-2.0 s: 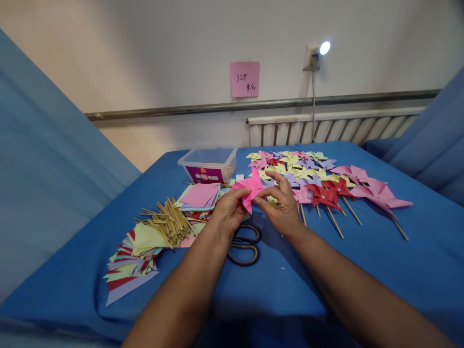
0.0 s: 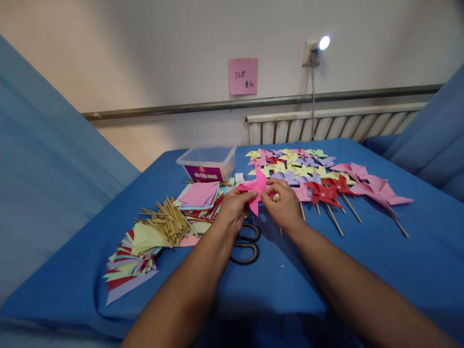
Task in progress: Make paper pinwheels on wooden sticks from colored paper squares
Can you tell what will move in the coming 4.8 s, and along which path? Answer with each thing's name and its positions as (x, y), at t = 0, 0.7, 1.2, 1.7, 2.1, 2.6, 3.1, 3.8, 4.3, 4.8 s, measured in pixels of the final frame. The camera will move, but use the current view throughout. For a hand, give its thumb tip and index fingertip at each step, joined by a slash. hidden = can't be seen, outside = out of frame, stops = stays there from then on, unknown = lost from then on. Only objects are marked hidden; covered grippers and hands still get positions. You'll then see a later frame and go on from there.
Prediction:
bright pink paper pinwheel: (258, 189) (259, 188) (261, 192) (259, 186) (230, 175) (232, 175) stops
left hand: (262, 194)/(257, 188) (263, 194)/(258, 188) (264, 197)/(258, 191) (256, 190)/(248, 190) (232, 177)/(224, 178) (234, 179)/(227, 180) stops
right hand: (264, 194)/(266, 198) (264, 194)/(265, 198) (259, 194)/(265, 186) (265, 186)/(270, 180) (256, 201)/(251, 199) (249, 197)/(246, 197) (249, 201)/(245, 202) (246, 206)/(243, 207) (244, 203)/(243, 204) (243, 207)/(241, 207)

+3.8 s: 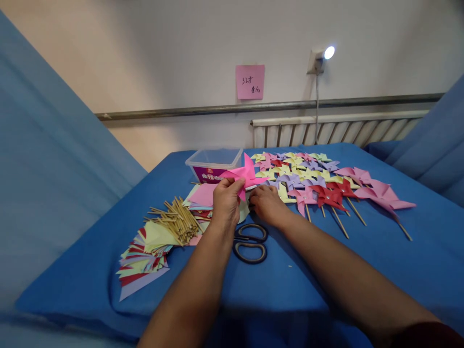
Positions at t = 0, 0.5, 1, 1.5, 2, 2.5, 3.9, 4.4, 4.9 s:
bright pink paper pinwheel: (246, 176) (246, 176) (245, 175) (247, 175) (247, 176) (248, 175) (256, 173) (250, 175) (249, 175)
left hand: (247, 179)/(240, 180) (249, 179)/(240, 180) (247, 179)/(239, 181) (249, 180)/(241, 181) (249, 180)/(241, 181) (249, 180)/(241, 180) (255, 177)/(249, 178) (248, 179)/(243, 182) (249, 179)/(243, 182)
right hand: (253, 206)/(250, 207) (252, 203)/(250, 204) (252, 207)/(248, 207) (247, 216)/(244, 217) (248, 215)/(244, 216) (247, 215)/(244, 217) (266, 222)/(265, 226) stops

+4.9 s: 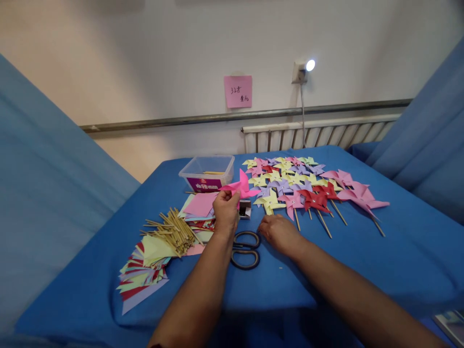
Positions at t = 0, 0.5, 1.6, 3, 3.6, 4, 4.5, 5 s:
bright pink paper pinwheel: (241, 187) (241, 187) (240, 186) (253, 191) (256, 192) (257, 192) (257, 192) (262, 192)
left hand: (241, 191)/(236, 193) (240, 191)/(236, 192) (240, 191)/(235, 192) (255, 196)/(248, 198) (258, 198)/(249, 200) (257, 198)/(251, 199) (258, 199)/(254, 197) (259, 199)/(255, 197)
right hand: (261, 230)/(261, 233) (262, 230)/(263, 235) (260, 229)/(261, 234) (257, 198)/(256, 198) (260, 197)/(260, 198) (260, 197)/(260, 198) (261, 198)/(261, 199) (259, 198)/(261, 192)

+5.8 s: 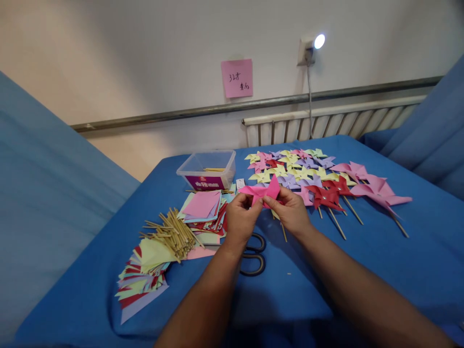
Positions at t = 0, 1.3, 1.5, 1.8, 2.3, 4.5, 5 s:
bright pink paper pinwheel: (265, 192) (267, 193) (267, 193) (266, 193) (264, 189) hidden (241, 189)
thin wooden stick: hidden hidden hidden hidden hidden (215, 199) (262, 203)
left hand: (263, 198)/(258, 202) (265, 199)/(259, 200) (265, 198)/(258, 202) (265, 198)/(259, 200) (266, 201)/(266, 192) unknown
right hand: (263, 198)/(265, 197) (265, 196)/(266, 195) (265, 197)/(265, 196) (264, 197)/(265, 195) (269, 197)/(267, 197) (240, 204)/(236, 203) (263, 200)/(264, 201)

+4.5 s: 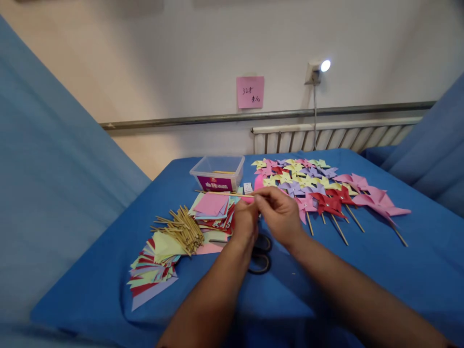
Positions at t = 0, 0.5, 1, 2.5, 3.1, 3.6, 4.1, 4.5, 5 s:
bright pink paper pinwheel: hidden (252, 188) (259, 191) (260, 192) stops
thin wooden stick: (231, 194) (271, 202) (271, 212) stops
right hand: (254, 199)/(249, 199) (272, 199)/(273, 200) (267, 202)/(267, 204) (265, 204)/(268, 209) (264, 205)/(268, 210) (265, 204)/(270, 211) stops

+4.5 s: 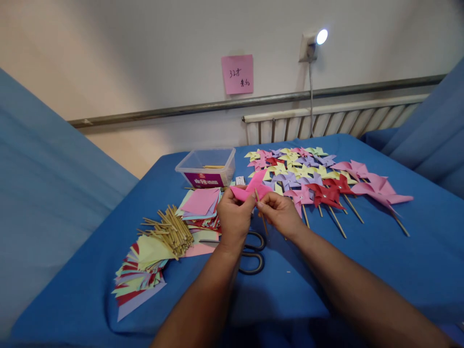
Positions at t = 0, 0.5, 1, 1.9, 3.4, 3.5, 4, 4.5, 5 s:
bright pink paper pinwheel: (252, 189) (253, 190) (252, 191) (258, 195) (260, 194) (260, 194) (257, 192) (241, 187) (255, 179)
thin wooden stick: (262, 213) (261, 214) (261, 216) (265, 221) (267, 219) (268, 219) (263, 219) (253, 203) (260, 203)
left hand: (257, 193)/(248, 189) (255, 191)/(246, 186) (255, 192)/(246, 188) (261, 195)/(252, 190) (264, 197)/(255, 191) (265, 197)/(255, 191) (259, 193)/(249, 189) (244, 185)/(235, 184) (241, 184)/(235, 181)
right hand: (255, 203)/(262, 211) (255, 205)/(261, 212) (253, 205)/(259, 214) (261, 199)/(263, 196) (264, 195)/(263, 194) (263, 194)/(264, 195) (261, 194)/(264, 193) (251, 206)/(255, 209) (257, 198)/(257, 203)

